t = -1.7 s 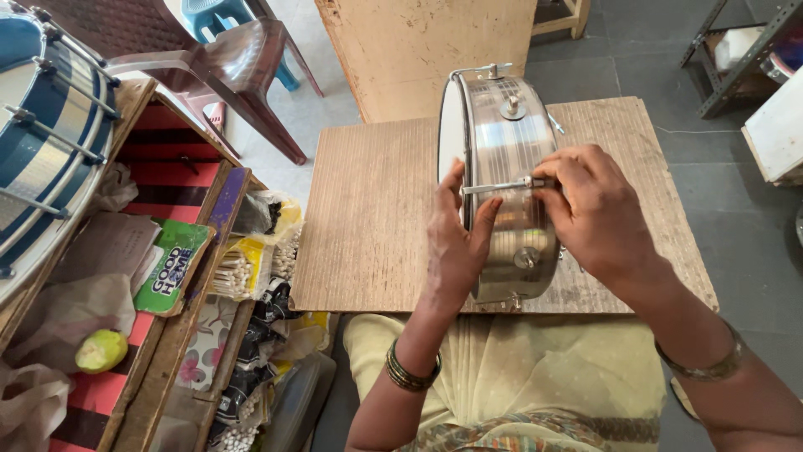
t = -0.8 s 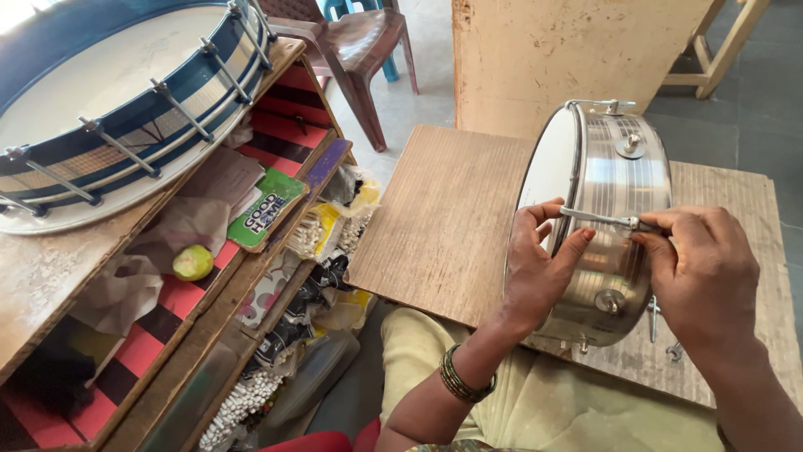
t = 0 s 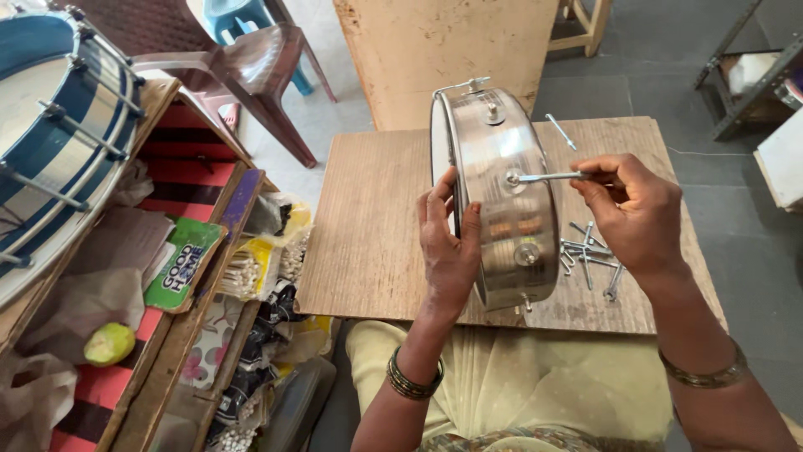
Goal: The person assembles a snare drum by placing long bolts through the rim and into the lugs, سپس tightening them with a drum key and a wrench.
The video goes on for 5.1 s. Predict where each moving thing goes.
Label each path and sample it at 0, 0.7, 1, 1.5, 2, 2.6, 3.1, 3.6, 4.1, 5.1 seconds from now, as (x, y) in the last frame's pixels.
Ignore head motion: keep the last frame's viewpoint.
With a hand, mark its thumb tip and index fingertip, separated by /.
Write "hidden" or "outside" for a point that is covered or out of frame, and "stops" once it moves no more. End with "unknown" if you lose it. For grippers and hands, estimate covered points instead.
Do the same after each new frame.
steel snare drum: (497, 201) (510, 199) (521, 205) (529, 201) (504, 223) (479, 243) (481, 264) (432, 207) (482, 196) (501, 200)
thin metal drum rim: (448, 176) (459, 175) (477, 176) (481, 181) (460, 204) (417, 251) (414, 263) (390, 221) (439, 199) (457, 193)
long hooked tension bolt: (556, 177) (568, 175) (532, 173) (625, 184) hidden hidden hidden hidden hidden hidden
long hooked tension bolt: (462, 85) (462, 85) (462, 85) (462, 85) (462, 85) (455, 142) (456, 228) (427, 212) (473, 173) (502, 167)
left hand: (475, 203)/(453, 171) (486, 211)/(465, 177) (500, 218)/(482, 181) (480, 228)/(467, 192) (466, 272)/(439, 228) (447, 148)/(432, 142) (446, 229)/(430, 196) (417, 215)/(410, 211) (459, 178)/(457, 176) (493, 172)/(488, 159)
right hand: (581, 180)/(586, 168) (594, 168)/(601, 150) (547, 171)/(523, 151) (624, 194)/(617, 177) (585, 205)/(578, 194) (539, 293)/(521, 302) (529, 295)/(496, 305) (507, 230)/(485, 243) (624, 293)/(632, 304) (624, 280)/(636, 284)

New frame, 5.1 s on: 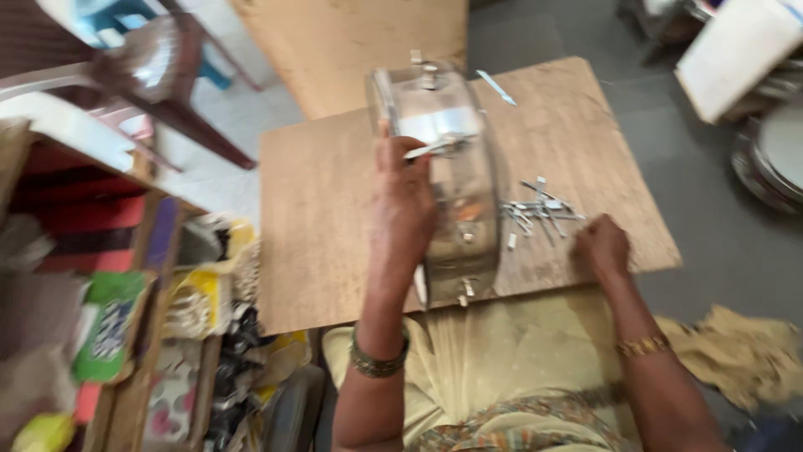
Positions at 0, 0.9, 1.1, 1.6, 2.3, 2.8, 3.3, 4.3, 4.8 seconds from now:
steel snare drum: (442, 182) (459, 187) (466, 186) (460, 189) (457, 192) (469, 193) (469, 194) (462, 187) (458, 187)
thin metal drum rim: (395, 182) (401, 177) (407, 176) (400, 179) (400, 182) (411, 187) (416, 181) (401, 182) (397, 187)
long hooked tension bolt: (437, 147) (457, 144) (470, 154) (463, 148) (458, 150) (465, 164) (471, 165) (469, 158) (469, 157)
open-ended wrench: hidden (598, 116) (549, 92) (529, 130) (538, 145) (546, 97) (515, 101) (486, 87) (499, 94)
left hand: (428, 153)/(420, 141) (446, 146)/(438, 141) (457, 160)/(451, 152) (450, 157)/(442, 150) (445, 157)/(439, 151) (442, 175)/(419, 121) (453, 176)/(460, 154) (464, 165)/(452, 155) (466, 161)/(454, 155)
right hand: (578, 230)/(589, 231) (615, 71)/(605, 54) (558, 44)/(557, 14) (515, 120)/(524, 117) (551, 153)/(560, 145) (528, 117)/(584, 15) (510, 83)/(518, 26) (478, 54)/(489, 18) (490, 46)/(487, 22)

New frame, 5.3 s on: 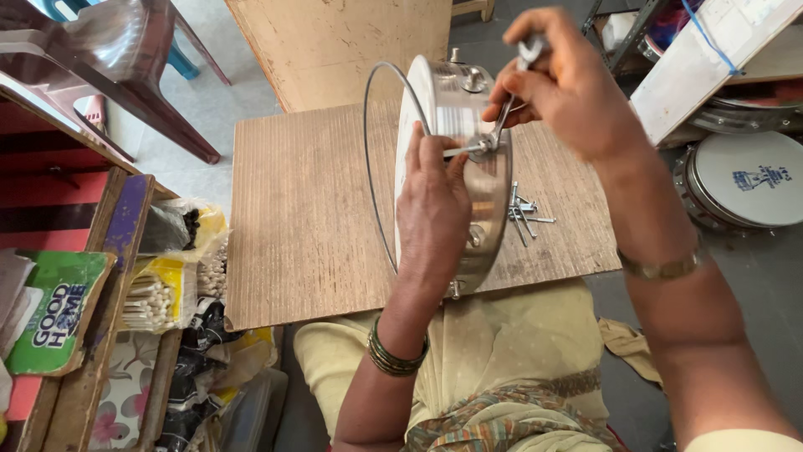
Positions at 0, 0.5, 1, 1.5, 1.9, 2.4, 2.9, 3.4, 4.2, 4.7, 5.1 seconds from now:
steel snare drum: (458, 178) (444, 185) (444, 184) (438, 191) (446, 191) (447, 190) (445, 186) (444, 190) (440, 184) (444, 181) (453, 180)
thin metal drum rim: (400, 173) (392, 179) (384, 192) (383, 200) (387, 197) (389, 195) (389, 197) (388, 195) (389, 187) (401, 187) (408, 183)
long hooked tension bolt: (464, 149) (437, 145) (429, 146) (431, 149) (436, 150) (438, 148) (440, 144) (435, 145) (427, 143) (437, 137) (444, 136)
open-ended wrench: (512, 94) (553, 135) (545, 244) stops
left hand: (460, 155)/(446, 150) (426, 153)/(417, 141) (419, 157)/(408, 145) (423, 156)/(414, 148) (429, 157)/(420, 148) (430, 154)/(421, 144) (428, 152)/(421, 143) (425, 153)/(417, 143) (414, 159)/(384, 118) (418, 151)/(401, 131) (431, 157)/(414, 149)
right hand: (515, 69)/(512, 45) (549, 148)/(550, 135) (530, 163)/(532, 149) (468, 153)/(455, 129) (468, 150)/(460, 132) (466, 149)/(460, 131) (466, 143)/(465, 126) (468, 144)/(465, 123) (464, 145)/(464, 129) (472, 144)/(473, 115) (474, 137)/(476, 123)

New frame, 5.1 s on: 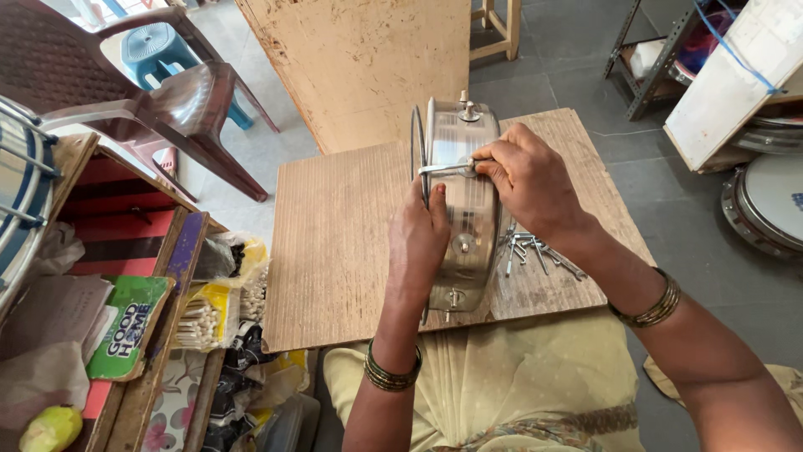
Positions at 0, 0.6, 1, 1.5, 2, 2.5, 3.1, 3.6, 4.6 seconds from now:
steel snare drum: (462, 207) (465, 203) (466, 205) (467, 205) (463, 210) (458, 221) (455, 216) (449, 224) (452, 224)
thin metal drum rim: (420, 211) (430, 201) (425, 205) (432, 202) (426, 208) (420, 225) (424, 224) (411, 242) (413, 268)
long hooked tension bolt: (450, 168) (453, 164) (456, 165) (457, 162) (463, 165) (468, 175) (499, 162) (460, 195) (450, 197)
left hand: (440, 187)/(426, 180) (441, 194)/(419, 165) (444, 196)/(422, 173) (445, 196)/(425, 177) (444, 192)/(420, 145) (458, 181)/(457, 162) (478, 175)/(471, 165) (454, 201)/(447, 192) (447, 198)/(433, 196)
right hand: (476, 168)/(478, 156) (480, 167)/(483, 153) (484, 165)/(484, 153) (488, 161)/(486, 152) (485, 165)/(481, 151) (483, 180)/(482, 163) (523, 166)/(522, 167) (481, 192)/(486, 185) (471, 198)/(470, 182)

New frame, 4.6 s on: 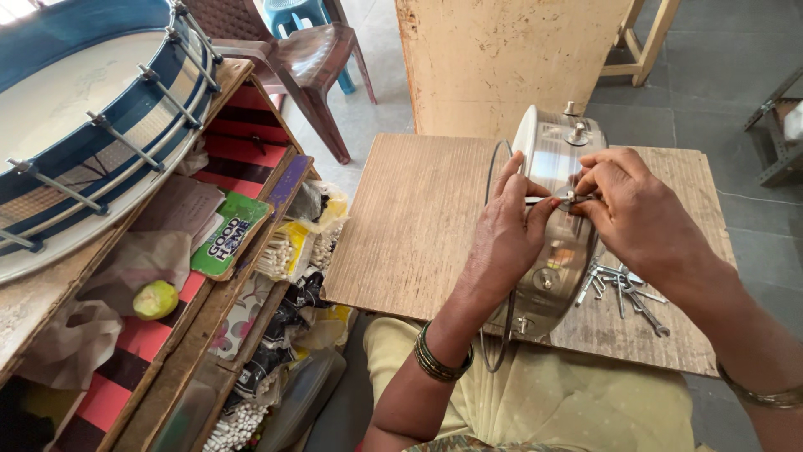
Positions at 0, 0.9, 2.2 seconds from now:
steel snare drum: (552, 226) (547, 224) (537, 218)
long hooked tension bolt: (558, 200) (546, 189) (536, 174)
left hand: (556, 199)/(541, 193) (547, 190)/(533, 185) (530, 182)/(521, 173)
right hand: (580, 206)/(583, 190) (580, 187)/(576, 170) (565, 179)/(557, 154)

